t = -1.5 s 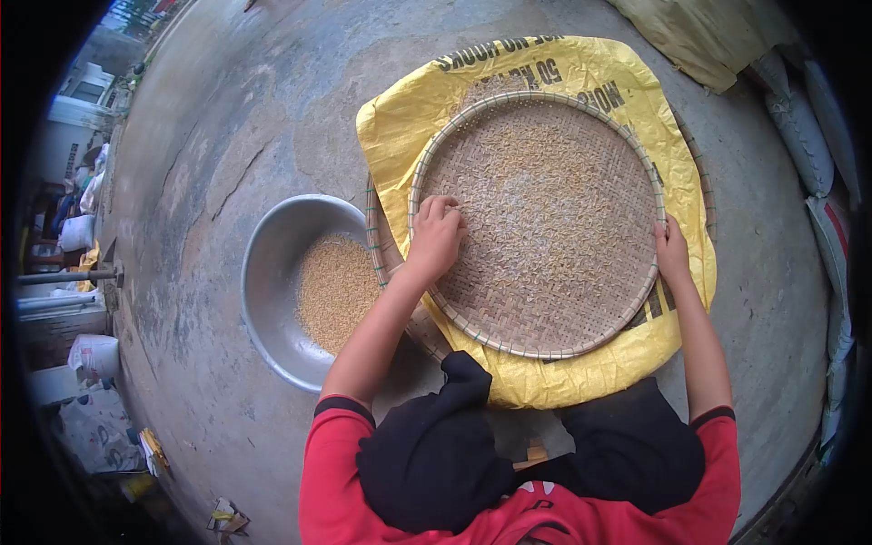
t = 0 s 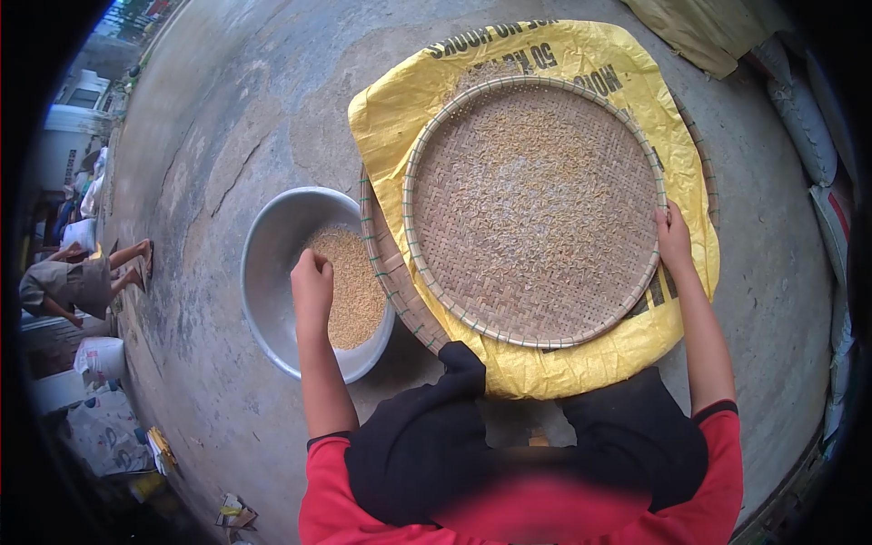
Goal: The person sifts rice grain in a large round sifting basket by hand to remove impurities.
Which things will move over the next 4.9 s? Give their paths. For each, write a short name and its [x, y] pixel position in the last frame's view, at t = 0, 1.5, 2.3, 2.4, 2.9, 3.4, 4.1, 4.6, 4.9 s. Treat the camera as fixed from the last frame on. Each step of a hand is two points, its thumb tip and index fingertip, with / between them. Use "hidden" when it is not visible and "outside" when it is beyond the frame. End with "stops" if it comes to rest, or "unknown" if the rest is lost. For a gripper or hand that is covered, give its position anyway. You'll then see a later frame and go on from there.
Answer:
left hand: [334, 264]/[324, 262] [450, 233]/[448, 226] [455, 240]/[452, 234] [464, 241]/[457, 235] [470, 249]/[465, 243] [468, 250]/[463, 243] [465, 246]/[463, 243] [460, 248]/[461, 243] [308, 280]/[312, 269]

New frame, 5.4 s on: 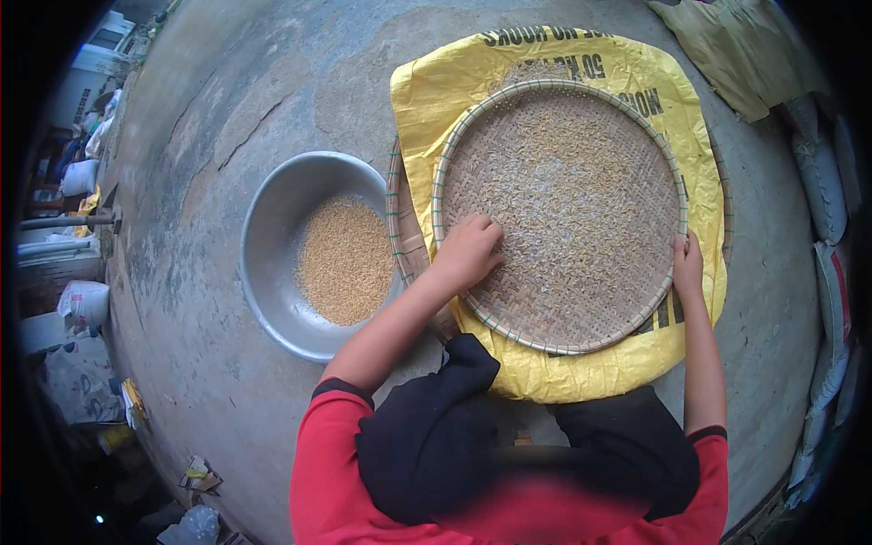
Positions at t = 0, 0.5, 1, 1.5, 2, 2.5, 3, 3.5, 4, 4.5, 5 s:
left hand: [502, 254]/[499, 240] [495, 243]/[493, 236] [373, 245]/[365, 232] [488, 267]/[492, 257] [361, 247]/[357, 238] [504, 277]/[507, 263] [503, 272]/[503, 261] [371, 245]/[357, 230] [495, 247]/[495, 240] [484, 251]/[483, 243] [458, 252]/[461, 241]

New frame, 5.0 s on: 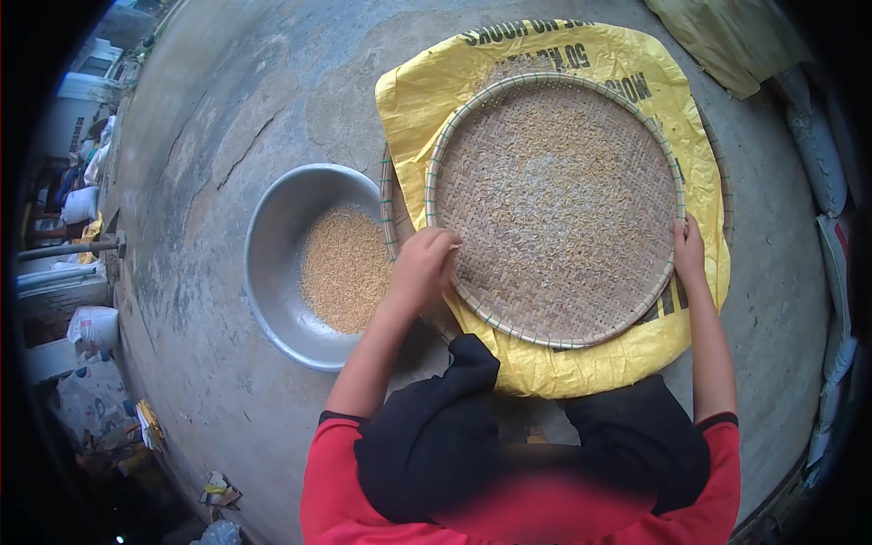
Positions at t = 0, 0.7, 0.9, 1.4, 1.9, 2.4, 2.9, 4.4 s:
left hand: [453, 254]/[455, 242] [451, 249]/[448, 239] [359, 251]/[344, 240] [496, 253]/[499, 244] [493, 249]/[491, 240] [454, 236]/[457, 224] [435, 237]/[431, 223] [484, 224]/[481, 210]

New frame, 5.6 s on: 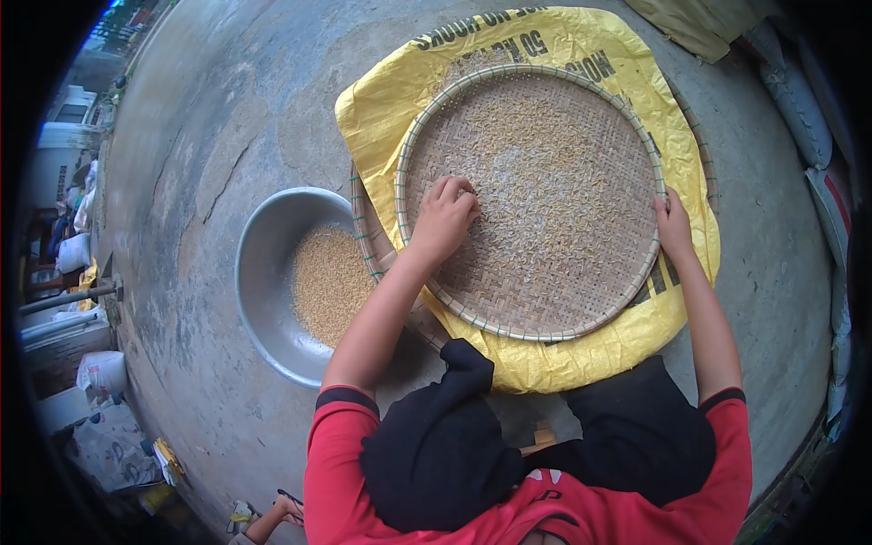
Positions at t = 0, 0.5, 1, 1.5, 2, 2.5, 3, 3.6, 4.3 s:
left hand: [475, 213]/[474, 206] [377, 238]/[372, 233] [385, 227]/[374, 225] [437, 195]/[434, 189] [319, 274]/[295, 254] [442, 202]/[438, 193] [449, 192]/[442, 185] stops

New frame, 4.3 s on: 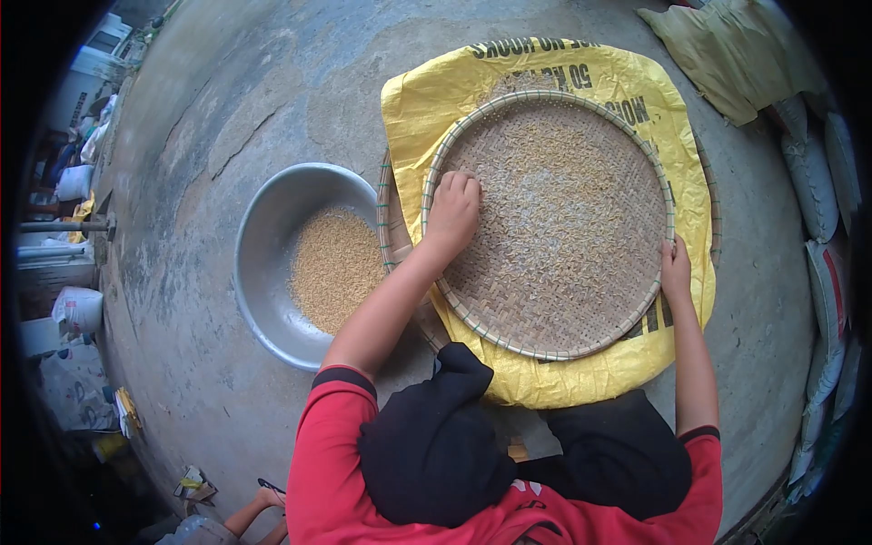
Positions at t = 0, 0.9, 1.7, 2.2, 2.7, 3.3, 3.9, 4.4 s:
left hand: [475, 198]/[475, 189] [471, 205]/[467, 197] [475, 207]/[473, 196] [476, 208]/[474, 199] [414, 230]/[405, 225] [340, 192]/[315, 168] [485, 251]/[472, 199] [382, 359]/[390, 330]
right hand: [664, 242]/[668, 235] [665, 242]/[669, 235] [665, 242]/[668, 234] [665, 243]/[669, 235] [665, 245]/[671, 237] [665, 243]/[670, 234] [665, 258]/[671, 249] [667, 260]/[672, 250]

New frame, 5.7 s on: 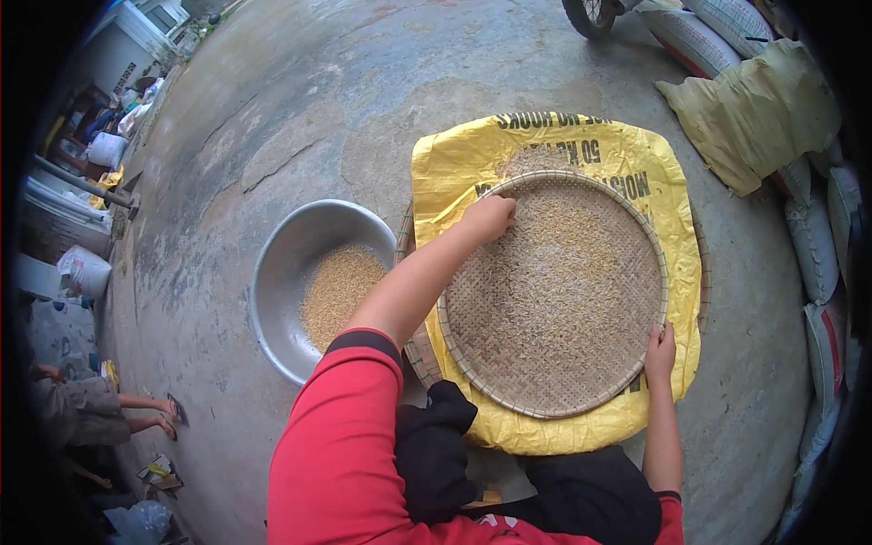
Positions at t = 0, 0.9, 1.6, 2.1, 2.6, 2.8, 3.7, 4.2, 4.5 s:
round woven bamboo sifting basket: [552, 293] [553, 294] [553, 293] [552, 293] [552, 293] [554, 296] [563, 297] [566, 272] [570, 285]
left hand: [511, 225]/[507, 218] [504, 226]/[506, 219] [504, 221]/[500, 217] [325, 282]/[328, 280] [464, 251]/[445, 238] [454, 238]/[438, 233] [463, 246]/[450, 241] [451, 232]/[442, 224] [453, 234]/[448, 226]

